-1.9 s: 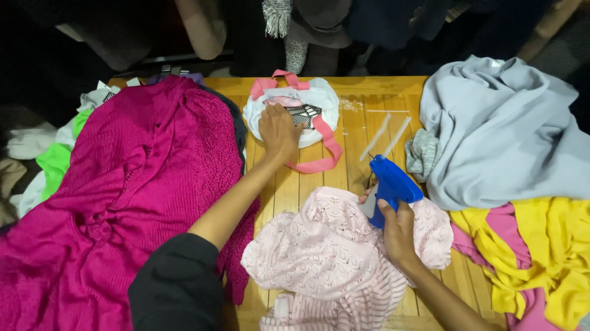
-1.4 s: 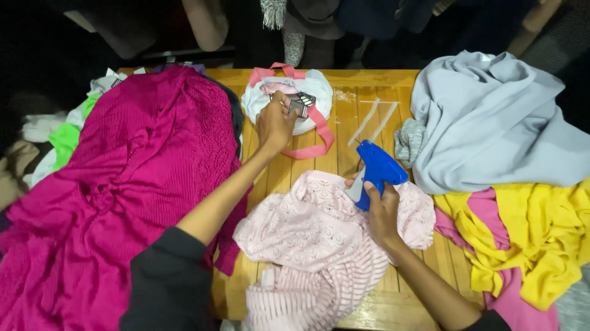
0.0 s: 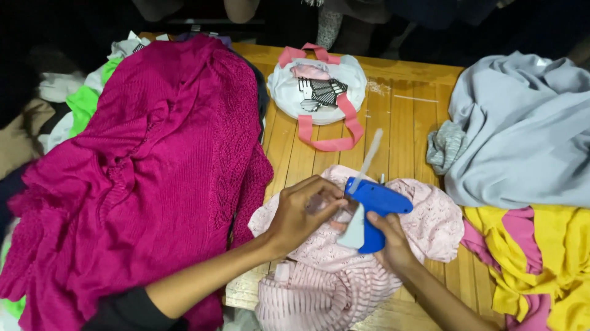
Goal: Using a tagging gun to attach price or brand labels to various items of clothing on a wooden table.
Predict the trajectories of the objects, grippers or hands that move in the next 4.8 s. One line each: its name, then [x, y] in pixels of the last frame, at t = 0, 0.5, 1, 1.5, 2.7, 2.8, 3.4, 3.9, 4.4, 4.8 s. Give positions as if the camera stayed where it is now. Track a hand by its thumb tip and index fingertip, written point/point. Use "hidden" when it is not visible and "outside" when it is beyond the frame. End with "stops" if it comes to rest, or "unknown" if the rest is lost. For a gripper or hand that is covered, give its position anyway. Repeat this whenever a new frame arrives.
blue tagging gun: [373, 210] [388, 193] [381, 204] [382, 208] [377, 207] stops
light pink knit cardigan: [336, 253] [343, 242] [341, 247] [339, 240] [339, 244] stops
black-and-white striped label: [336, 202] [363, 180] [355, 195] [355, 203] [349, 200] stops
left hand: [346, 206]/[341, 196] [329, 184]/[318, 173] [320, 181]/[315, 178] [323, 182]/[330, 175] [325, 186]/[325, 177] [325, 185]/[326, 177] [334, 191]/[330, 183] [322, 173]/[321, 174] [304, 154]/[302, 158] [311, 164]/[314, 161]
right hand: [368, 214]/[359, 197] [382, 190]/[383, 192] [376, 207]/[365, 201] [379, 209]/[377, 205] [375, 209]/[369, 202] [373, 205]/[359, 198] [371, 211]/[364, 204] [373, 212]/[365, 203] [372, 211]/[360, 201] [373, 212]/[359, 202]

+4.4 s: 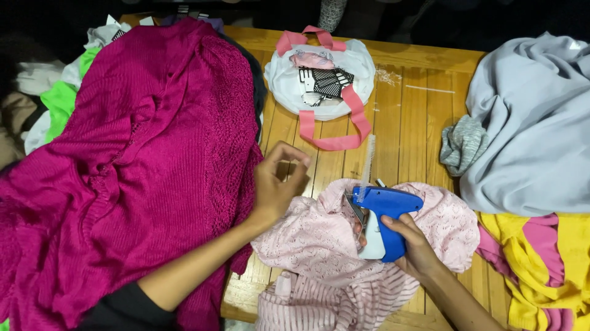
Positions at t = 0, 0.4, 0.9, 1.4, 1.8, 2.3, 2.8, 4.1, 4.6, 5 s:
blue tagging gun: [386, 213] [389, 214] [384, 212] [384, 210] [383, 209] [382, 209] [379, 212] [386, 225] [396, 217] [412, 208]
black-and-white striped label: [355, 209] [355, 208] [354, 208] [356, 208] [356, 207] [356, 208] [355, 210] [356, 221] [335, 196] [330, 189]
left hand: [307, 158]/[305, 162] [314, 169]/[318, 166] [337, 191]/[332, 173] [328, 187]/[332, 184] [329, 188]/[331, 182] [334, 193]/[333, 187] [336, 199]/[335, 190] [345, 208]/[346, 204] [317, 173]/[314, 181] [309, 166]/[307, 171]
right hand: [381, 220]/[367, 207] [382, 220]/[366, 207] [381, 220]/[365, 207] [382, 218]/[366, 206] [382, 217]/[365, 207] [381, 217]/[363, 208] [381, 219]/[365, 207] [376, 223]/[361, 232] [376, 217]/[358, 219] [387, 209]/[367, 210]

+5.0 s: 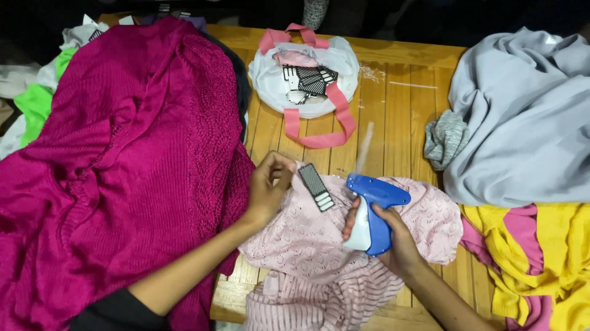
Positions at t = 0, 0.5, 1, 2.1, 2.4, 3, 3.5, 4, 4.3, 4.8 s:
blue tagging gun: [376, 204] [390, 179] [393, 133] [401, 123] stops
light pink knit cardigan: [336, 253] [336, 250] [333, 246] [342, 244] [350, 226] [340, 244] [333, 278] [306, 253] [305, 261] [250, 289]
black-and-white striped label: [315, 187] [321, 186] [321, 186] [317, 183] [319, 160] [319, 167] [317, 181] [274, 196] [243, 207] [177, 230]
left hand: [294, 164]/[292, 169] [318, 202]/[306, 168] [311, 221]/[306, 185] [290, 192]/[290, 186] [282, 169]/[278, 163] [301, 188]/[303, 187] [323, 284]/[329, 208] [264, 230]/[255, 167] [210, 223]/[220, 161] [87, 274]/[123, 251]
right hand: [371, 205]/[352, 207] [405, 188]/[372, 169] [393, 150]/[404, 120] [397, 194]/[382, 166] [421, 132]/[429, 131] [388, 224]/[371, 175] [355, 240]/[355, 230] [359, 209]/[345, 204] [373, 178]/[368, 135] [370, 191]/[361, 183]

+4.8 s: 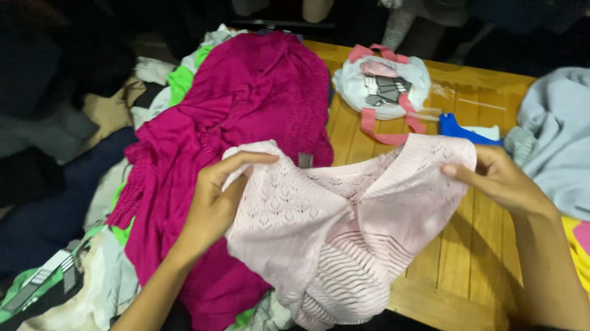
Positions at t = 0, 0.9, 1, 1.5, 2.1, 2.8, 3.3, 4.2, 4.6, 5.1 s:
light pink knit cardigan: [341, 225] [223, 85] [231, 91] [240, 120] [231, 133] [225, 146] [163, 145] [195, 153] [188, 149] [209, 153]
black-and-white striped label: [305, 160] outside outside hidden hidden hidden hidden hidden hidden hidden
left hand: [248, 174]/[275, 162] outside outside [189, 108]/[186, 91] [212, 193]/[185, 184] [99, 152]/[105, 134] [120, 186]/[113, 126] [162, 179]/[164, 176] [127, 181]/[138, 169] [208, 239]/[206, 212]
right hand: [445, 171]/[436, 167] [311, 2]/outside [302, 8]/outside [284, 97]/[286, 75] [291, 186]/[305, 154] [312, 187]/[309, 181] [236, 248]/[242, 219] [237, 197]/[231, 196] [244, 199]/[249, 181] [267, 199]/[273, 204]

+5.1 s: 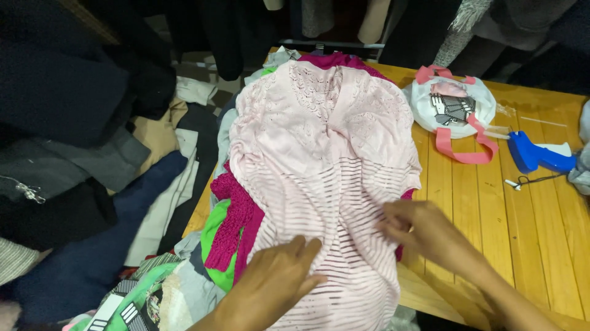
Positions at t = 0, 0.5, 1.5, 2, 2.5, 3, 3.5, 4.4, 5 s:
light pink knit cardigan: [323, 184] [320, 188] [325, 192] [322, 190] [319, 187] [318, 171] [330, 148] stops
left hand: [327, 279]/[316, 248] [354, 281]/[365, 251] [318, 232]/[327, 222] [298, 211]/[307, 195] [321, 227]/[301, 172] [341, 229]/[331, 182] [451, 239]/[457, 189] [574, 258]/[589, 245] [544, 263]/[566, 275]
right hand: [377, 230]/[382, 234] [394, 211]/[379, 171] [428, 211]/[408, 141] [353, 280]/[334, 249] [352, 225]/[356, 175] [398, 227]/[394, 187] [505, 219]/[513, 179] outside outside

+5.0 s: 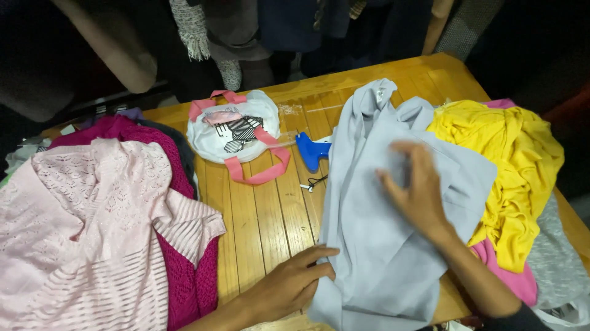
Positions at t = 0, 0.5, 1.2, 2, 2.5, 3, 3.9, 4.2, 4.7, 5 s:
light gray blouse: [392, 216] [389, 208] [392, 221] [341, 231] [311, 225] [279, 226] [285, 216] [279, 217] [265, 219] [278, 227]
left hand: [311, 277]/[328, 282] [316, 264]/[322, 253] [318, 252]/[316, 224] [246, 229]/[235, 228] [262, 248]/[289, 226] [265, 252]/[267, 253] [250, 221]/[241, 201] [255, 218]/[248, 215] [209, 210]/[215, 210] [207, 191]/[212, 209]
right hand: [380, 170]/[392, 151] [445, 133]/[439, 126] [406, 212]/[403, 193] [374, 203]/[373, 198] [331, 200]/[328, 193] [284, 198]/[281, 197] [285, 208]/[296, 214] [306, 195]/[313, 189] [283, 277]/[259, 265] [277, 262]/[263, 265]

